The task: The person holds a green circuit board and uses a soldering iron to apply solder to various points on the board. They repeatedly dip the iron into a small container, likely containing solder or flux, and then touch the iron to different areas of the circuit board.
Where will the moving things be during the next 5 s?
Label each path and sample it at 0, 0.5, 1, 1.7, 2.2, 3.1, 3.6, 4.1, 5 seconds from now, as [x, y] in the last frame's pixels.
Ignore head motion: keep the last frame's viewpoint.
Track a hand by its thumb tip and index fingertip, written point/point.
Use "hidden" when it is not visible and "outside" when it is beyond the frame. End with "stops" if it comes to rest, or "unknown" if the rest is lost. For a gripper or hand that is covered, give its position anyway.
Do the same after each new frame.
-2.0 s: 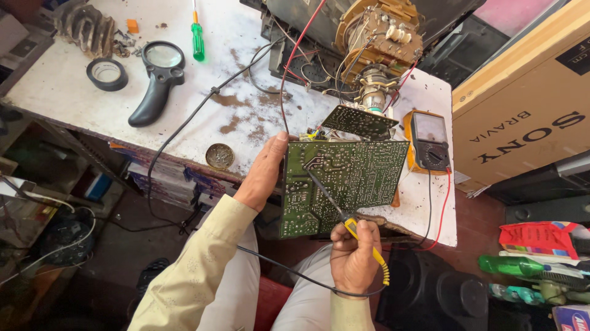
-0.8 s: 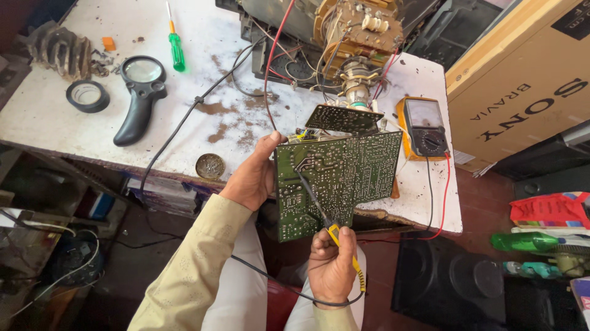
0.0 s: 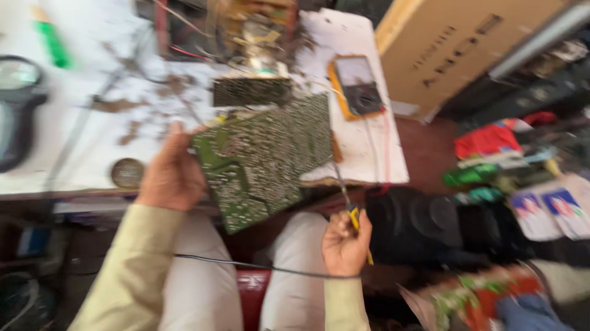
yellow-handled soldering iron: [353, 213] [378, 210] [312, 179] [298, 191] [294, 194] [374, 210] [317, 207] [287, 197] [307, 212]
left hand: [178, 125]/[213, 126] [182, 129]/[215, 124] [193, 125]/[213, 125] [193, 127]/[212, 124] [194, 129]/[212, 123] [177, 131]/[209, 125] [183, 129]/[213, 124] stops
right hand: [368, 208]/[353, 214] [392, 206]/[382, 207] [326, 172]/[323, 179] [313, 187]/[307, 190] [308, 191]/[301, 196] [391, 205]/[378, 205] [333, 204]/[328, 208] [301, 193]/[294, 200] [323, 214]/[318, 216]

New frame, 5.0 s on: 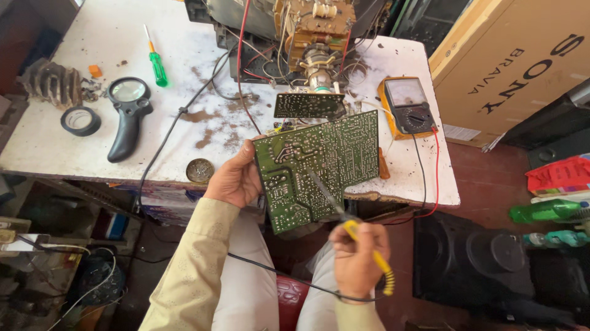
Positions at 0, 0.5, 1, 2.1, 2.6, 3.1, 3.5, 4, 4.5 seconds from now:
yellow-handled soldering iron: [350, 226] [363, 224] [327, 212] [322, 219] [409, 228] [327, 212] [315, 220] [319, 221] [312, 225]
left hand: [247, 141]/[270, 135] [245, 139]/[271, 138] [247, 139]/[271, 140] [247, 140]/[264, 140] [247, 139]/[275, 139] [247, 139]/[272, 139] [247, 141]/[262, 142] [248, 143]/[253, 146] [248, 143]/[254, 145]
right hand: [366, 230]/[361, 232] [381, 225]/[372, 229] [342, 209]/[336, 215] [339, 220]/[334, 225] [416, 229]/[405, 229] [341, 209]/[334, 214] [330, 217]/[318, 223] [333, 223]/[328, 228] [323, 227]/[319, 227]

